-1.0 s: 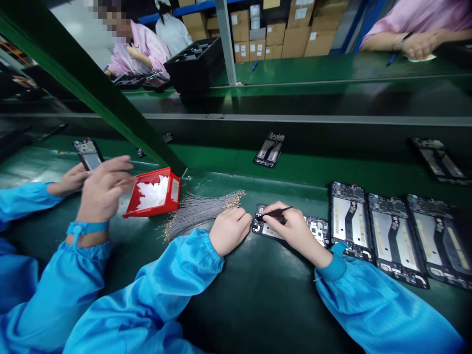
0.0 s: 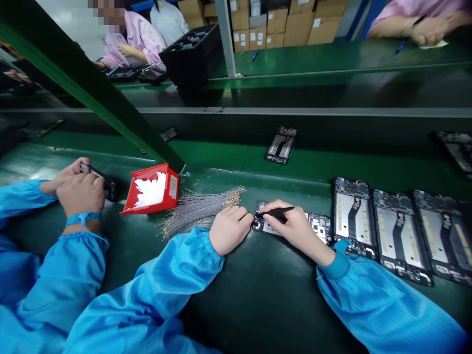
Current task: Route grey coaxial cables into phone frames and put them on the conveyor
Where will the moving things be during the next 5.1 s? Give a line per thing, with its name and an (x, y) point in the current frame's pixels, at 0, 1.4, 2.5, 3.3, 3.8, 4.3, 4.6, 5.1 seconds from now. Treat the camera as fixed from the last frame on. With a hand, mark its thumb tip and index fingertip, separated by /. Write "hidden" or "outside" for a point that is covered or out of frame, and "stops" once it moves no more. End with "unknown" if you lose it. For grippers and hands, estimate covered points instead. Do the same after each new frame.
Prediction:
black tweezers: (276, 211) (275, 214) (352, 239) (336, 249) stops
black and silver phone frame: (292, 222) (292, 223) (293, 225) (273, 217) stops
grey coaxial cable: (255, 216) (255, 218) (257, 218) (298, 242) stops
left hand: (253, 220)/(248, 223) (253, 220)/(248, 223) (250, 220)/(260, 220) (291, 241)/(291, 240) (294, 245)/(294, 244) stops
right hand: (266, 216)/(263, 214) (266, 217)/(262, 216) (334, 234)/(337, 241) (319, 248)/(316, 245) (317, 247)/(315, 245) (316, 248)/(315, 245) (316, 248)/(315, 245) (316, 248)/(313, 248)

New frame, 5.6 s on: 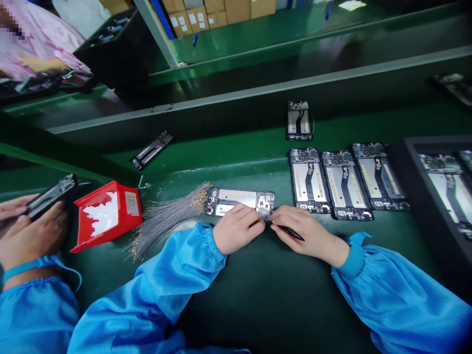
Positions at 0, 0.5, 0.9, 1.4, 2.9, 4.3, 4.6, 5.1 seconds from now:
black tweezers: (287, 230) (287, 222) (295, 215) (295, 212) (275, 203) (271, 197) stops
grey coaxial cable: (266, 222) (266, 221) (266, 219) (265, 219) (262, 218) (256, 220) stops
left hand: (262, 223)/(261, 224) (262, 223)/(259, 224) (263, 222)/(260, 223) (261, 219)/(261, 221) (259, 222)/(266, 219) (250, 220)/(259, 220) (249, 220)/(258, 221) (246, 218)/(256, 220)
right hand: (275, 228)/(272, 230) (275, 224)/(273, 226) (278, 219)/(276, 219) (280, 218)/(278, 215) (274, 215)/(265, 207) (268, 214)/(264, 204) (268, 215)/(263, 203) (263, 214)/(262, 201)

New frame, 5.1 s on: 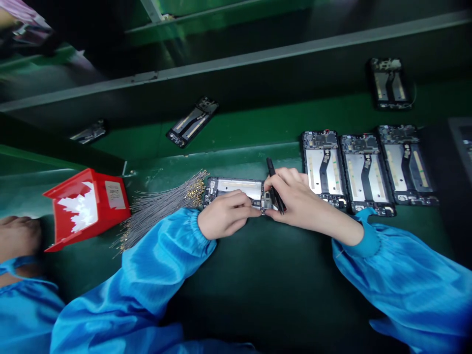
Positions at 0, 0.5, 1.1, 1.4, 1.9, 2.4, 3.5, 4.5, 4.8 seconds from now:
black tweezers: (276, 186) (270, 186) (265, 182) (265, 184) (264, 181) (262, 184) (264, 181) (281, 156) (254, 169)
black and silver phone frame: (240, 196) (240, 197) (240, 197) (240, 197) (236, 197) (235, 198) (249, 200) (213, 100) (213, 100)
black and silver phone frame: (192, 121) (192, 121) (192, 121) (192, 121) (192, 121) (192, 121) (192, 121) (258, 123) (263, 189)
grey coaxial cable: (260, 214) (258, 215) (256, 215) (255, 215) (253, 214) (252, 214) (248, 215) hidden hidden
left hand: (250, 214)/(262, 215) (250, 214)/(261, 215) (250, 216)/(257, 220) (249, 213)/(256, 216) (249, 210)/(253, 214) (248, 210)/(252, 215) (244, 215)/(254, 191) (244, 149)/(237, 125) (234, 198)/(234, 175)
right hand: (269, 208)/(268, 193) (269, 207)/(265, 193) (265, 207)/(262, 192) (264, 207)/(261, 193) (260, 209)/(260, 192) (262, 207)/(259, 196) (262, 203)/(257, 190) (265, 182)/(267, 154) (256, 198)/(250, 184)

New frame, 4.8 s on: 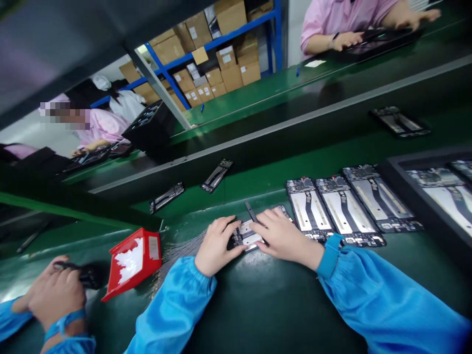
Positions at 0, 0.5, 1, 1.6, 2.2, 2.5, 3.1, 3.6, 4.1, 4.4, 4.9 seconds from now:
black tweezers: (253, 215) (247, 236) (251, 237) (247, 239) (250, 242) (252, 242) (248, 256) (309, 233) (306, 260) (328, 236) (326, 235)
black and silver phone frame: (258, 230) (265, 242) (263, 243) (263, 243) (261, 242) (262, 243) (264, 243) (262, 242) stops
grey coaxial cable: hidden (215, 227) (214, 227) (230, 251) (232, 252) (232, 253) (234, 255) (238, 262) (277, 257) (289, 246) (292, 243)
left hand: (241, 242)/(239, 222) (216, 232)/(213, 229) (213, 241)/(217, 241) (227, 257)/(235, 252) (231, 254)/(233, 258) (232, 255)/(234, 259) (232, 256)/(234, 261) (232, 266)/(236, 267) (269, 263)/(269, 265) (281, 256)/(281, 259) (285, 252)/(286, 250)
right hand: (258, 240)/(252, 228) (257, 263)/(251, 252) (257, 253)/(244, 240) (243, 244)/(242, 241) (241, 247)/(241, 247) (243, 247)/(241, 249) (237, 257)/(238, 261) (291, 233)/(297, 241) (291, 262)/(292, 263) (302, 235)/(306, 241) (304, 234)/(308, 242)

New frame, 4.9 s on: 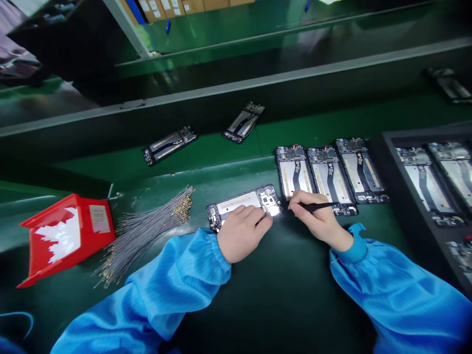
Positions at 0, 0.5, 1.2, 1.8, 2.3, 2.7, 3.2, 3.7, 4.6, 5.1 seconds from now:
black tweezers: (313, 206) (315, 211) (316, 217) (315, 224) (312, 223) (304, 215) (301, 224) (299, 214) (292, 223) (272, 211)
grey coaxial cable: (276, 213) (276, 214) (276, 215) (275, 216) (268, 220) (266, 219) stops
left hand: (267, 222)/(268, 220) (266, 222)/(268, 220) (266, 223)/(268, 221) (263, 220)/(266, 218) (260, 220)/(258, 222) (260, 217)/(258, 220) stops
right hand: (291, 205)/(293, 212) (290, 211)/(293, 216) (290, 216)/(291, 222) (290, 221)/(290, 226) (286, 225)/(279, 220) (280, 220)/(275, 218) (280, 224)/(273, 221) (277, 223)/(278, 217) (276, 226)/(273, 222) (274, 218)/(258, 202)

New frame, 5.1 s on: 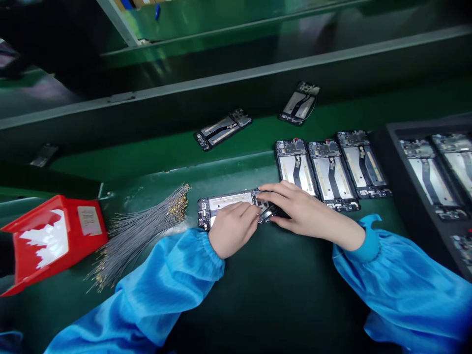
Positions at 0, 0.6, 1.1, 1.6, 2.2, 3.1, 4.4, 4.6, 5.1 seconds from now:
black tweezers: (271, 208) (273, 203) (268, 202) (268, 202) (263, 203) (251, 203) (248, 203) (262, 175) (267, 169)
grey coaxial cable: (263, 219) (264, 220) (262, 220) (258, 223) (256, 223) (252, 225) (249, 226) hidden hidden
left hand: (258, 216)/(258, 215) (259, 228)/(269, 222) (252, 225)/(262, 220) (245, 227)/(259, 224) (247, 228)/(258, 224) (243, 226)/(253, 229) (243, 229)/(247, 230) (245, 232)/(259, 219) (244, 219)/(269, 213)
right hand: (274, 216)/(257, 200) (275, 213)/(263, 199) (274, 212)/(264, 203) (270, 215)/(264, 202) (268, 214)/(261, 199) (261, 212)/(258, 199) (259, 211)/(254, 201) (258, 184)/(261, 179) (267, 168)/(264, 167)

